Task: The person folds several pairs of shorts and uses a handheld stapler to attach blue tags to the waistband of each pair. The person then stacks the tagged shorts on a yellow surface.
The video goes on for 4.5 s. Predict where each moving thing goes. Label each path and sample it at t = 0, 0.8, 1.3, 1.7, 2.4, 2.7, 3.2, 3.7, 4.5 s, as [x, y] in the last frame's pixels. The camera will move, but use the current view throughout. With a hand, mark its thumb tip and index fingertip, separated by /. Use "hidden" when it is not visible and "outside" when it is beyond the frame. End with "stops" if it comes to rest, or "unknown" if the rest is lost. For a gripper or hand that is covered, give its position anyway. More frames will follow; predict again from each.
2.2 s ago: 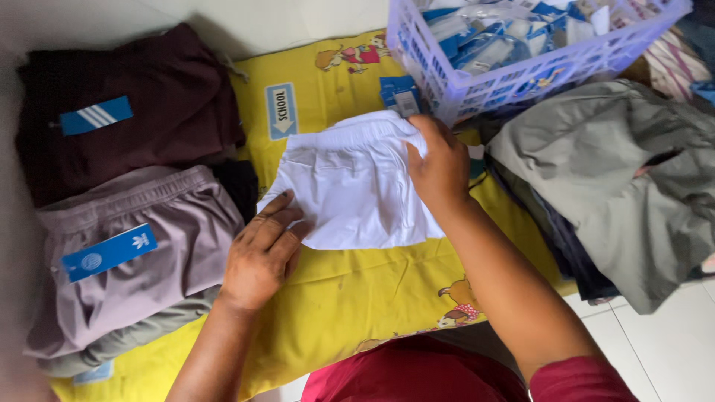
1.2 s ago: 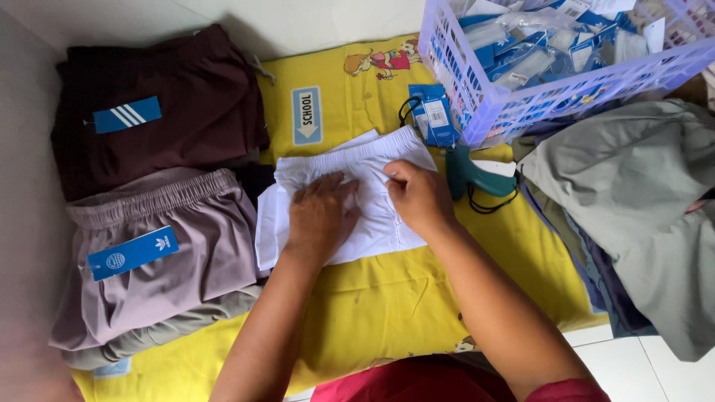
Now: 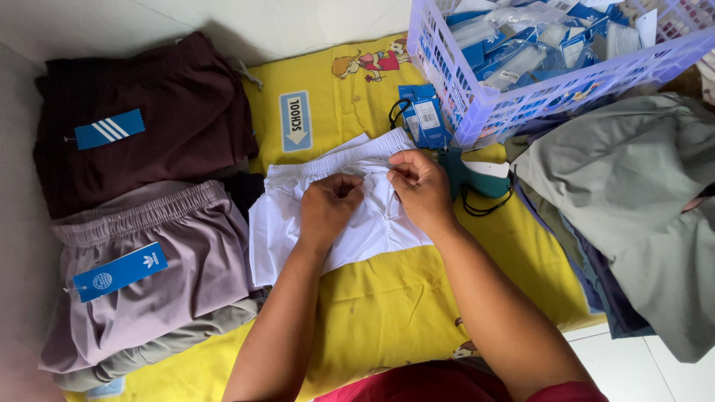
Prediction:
blue tag with barcode: [426, 117] [426, 117] [426, 117] [417, 114] [403, 107] [387, 176] [383, 177] [378, 199] [378, 200]
left hand: [362, 189]/[362, 184] [365, 188]/[363, 191] [361, 183]/[363, 187] [358, 186]/[359, 180] [352, 183]/[359, 179] [358, 183]/[359, 181] [350, 181]/[355, 182] [351, 181]/[355, 180] [360, 189]/[357, 179]
right hand: [393, 174]/[391, 162] [379, 189]/[375, 184] [380, 178]/[380, 174] [417, 117]/[416, 118] [409, 108]/[403, 95] [375, 176]/[375, 167] [415, 189]/[385, 172] [380, 204]/[376, 183] [381, 196]/[376, 180]

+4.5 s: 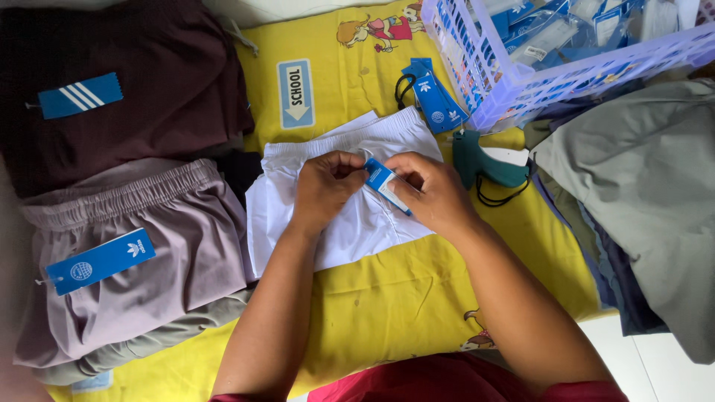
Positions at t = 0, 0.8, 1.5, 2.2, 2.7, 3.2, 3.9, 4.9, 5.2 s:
green tagging gun: [487, 164] [475, 166] [405, 192] [399, 192] [398, 193] [403, 195] [411, 194] [470, 178] [494, 182]
left hand: [368, 174]/[365, 162] [363, 176]/[364, 162] [364, 173]/[366, 161] [364, 173]/[368, 160] [365, 186]/[375, 167] [361, 197]/[378, 167] [369, 183]/[375, 163] [299, 177]/[265, 150] [297, 181]/[271, 164]
right hand: [392, 183]/[388, 165] [483, 182]/[488, 145] [417, 188]/[403, 172] [407, 185]/[397, 170] [405, 184]/[396, 171] [407, 187]/[403, 173] [420, 191]/[409, 172] [479, 174]/[473, 137] [381, 155]/[404, 113]

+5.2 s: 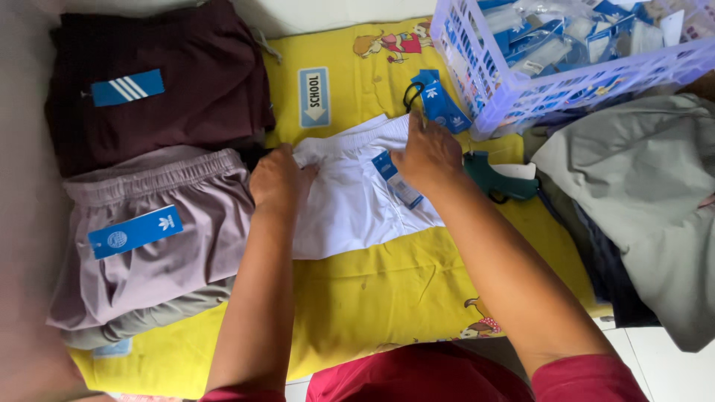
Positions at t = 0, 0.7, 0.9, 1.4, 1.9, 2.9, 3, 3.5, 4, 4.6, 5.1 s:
white shorts: [357, 190] [346, 182] [296, 190] [129, 212] [163, 215] [163, 222] stops
blue tag with barcode: [398, 180] [388, 178] [349, 189] [192, 211] [200, 223] stops
gray shorts with pink pocket lining: [639, 201] [639, 201] [639, 201] [639, 201] [639, 201] [639, 201] [639, 201] [639, 201] [639, 201] [639, 201] outside
left hand: [314, 173]/[291, 157] [277, 187]/[282, 149] [193, 198]/[200, 160] outside [104, 225]/[89, 183] [298, 180]/[300, 177] [337, 186]/[338, 176] [352, 192]/[354, 183] [370, 192]/[372, 185] [474, 202]/[480, 191] [572, 224]/[579, 214]
right hand: [394, 150]/[417, 113] [393, 144]/[382, 108] [342, 156]/[330, 117] [179, 180]/[161, 139] [131, 242]/[114, 171] [391, 190]/[391, 182] [407, 187]/[405, 179] [401, 183]/[399, 173] [415, 176]/[415, 165] [518, 184]/[531, 158] [632, 193]/[646, 175]

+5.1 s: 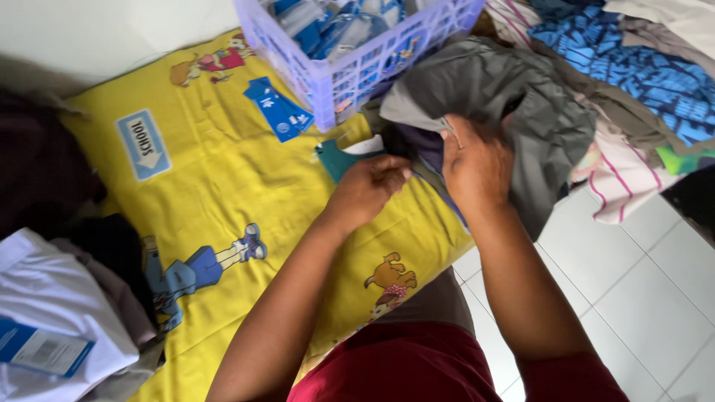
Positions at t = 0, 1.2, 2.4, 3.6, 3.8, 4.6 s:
gray shorts with pink pocket lining: [497, 123] [468, 154] [121, 269] [129, 231] [117, 222] [137, 223]
blue tag with white logo: [281, 114] [281, 114] [281, 114] [281, 114] [281, 114] [257, 104]
left hand: [410, 177]/[414, 165] [388, 149]/[404, 124] [143, 292]/[138, 247] [208, 203]/[207, 202] [215, 197]/[209, 194] [204, 194]/[205, 189]
right hand: [444, 132]/[446, 113] [520, 129]/[531, 117] [231, 176]/[229, 126] [228, 185]/[219, 182] [225, 183]/[220, 179] [269, 115]/[265, 100]

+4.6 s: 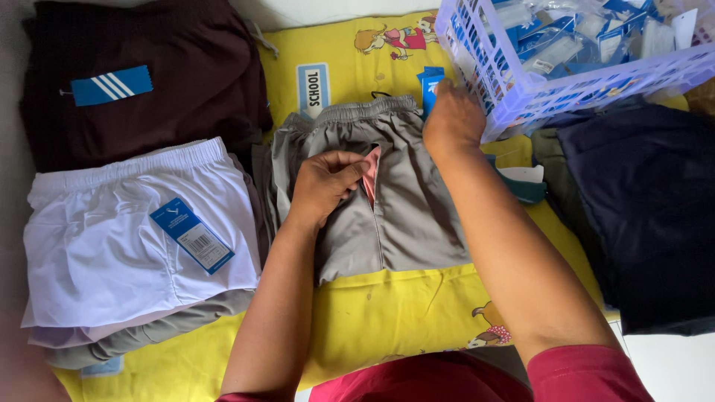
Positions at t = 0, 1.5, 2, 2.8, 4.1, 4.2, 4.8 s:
green tagging gun: [516, 184] [516, 184] [516, 184] [492, 183] [397, 203] stops
blue tag with white logo: [431, 95] [389, 151] [390, 155] [394, 162] stops
left hand: [366, 167]/[364, 162] [362, 169]/[362, 162] [366, 178]/[362, 165] [368, 178]/[367, 168] [375, 180]/[372, 164] [374, 179]/[371, 164] [369, 185]/[372, 171]
right hand: [439, 110]/[442, 94] [388, 153]/[398, 150] [388, 159]/[395, 152] [502, 202]/[501, 169] [419, 205]/[401, 181] [417, 204]/[401, 181] [412, 188]/[400, 177]

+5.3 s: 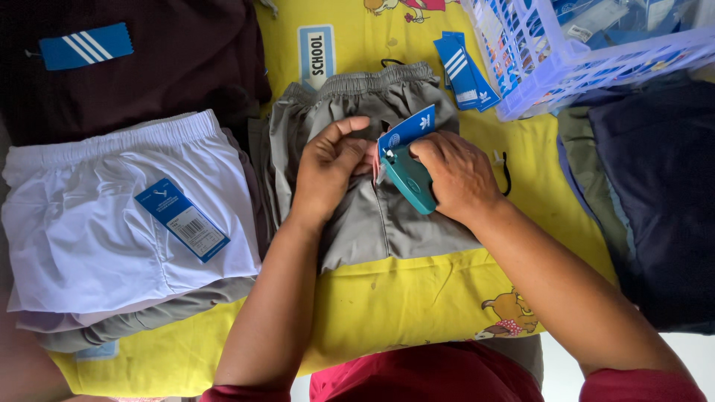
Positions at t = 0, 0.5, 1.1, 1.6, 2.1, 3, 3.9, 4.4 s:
green tagging gun: [409, 180] [415, 185] [418, 186] [425, 189] [429, 181] [423, 189] [440, 184] [486, 146]
blue tag with white logo: [407, 131] [401, 133] [399, 133] [414, 142] [416, 138] [417, 146] [419, 150] [413, 144]
left hand: [363, 147]/[370, 124] [390, 165]/[385, 143] [385, 174]/[360, 99] [392, 184]/[368, 107] [393, 185]/[371, 100] [398, 191]/[378, 108] [387, 176]/[359, 96] [382, 167]/[370, 112]
right hand: [422, 160]/[411, 151] [413, 160]/[403, 158] [405, 165]/[405, 159] [406, 172]/[412, 159] [409, 164]/[419, 154] [402, 175]/[416, 168] [435, 179]/[435, 164] [492, 145]/[491, 127]

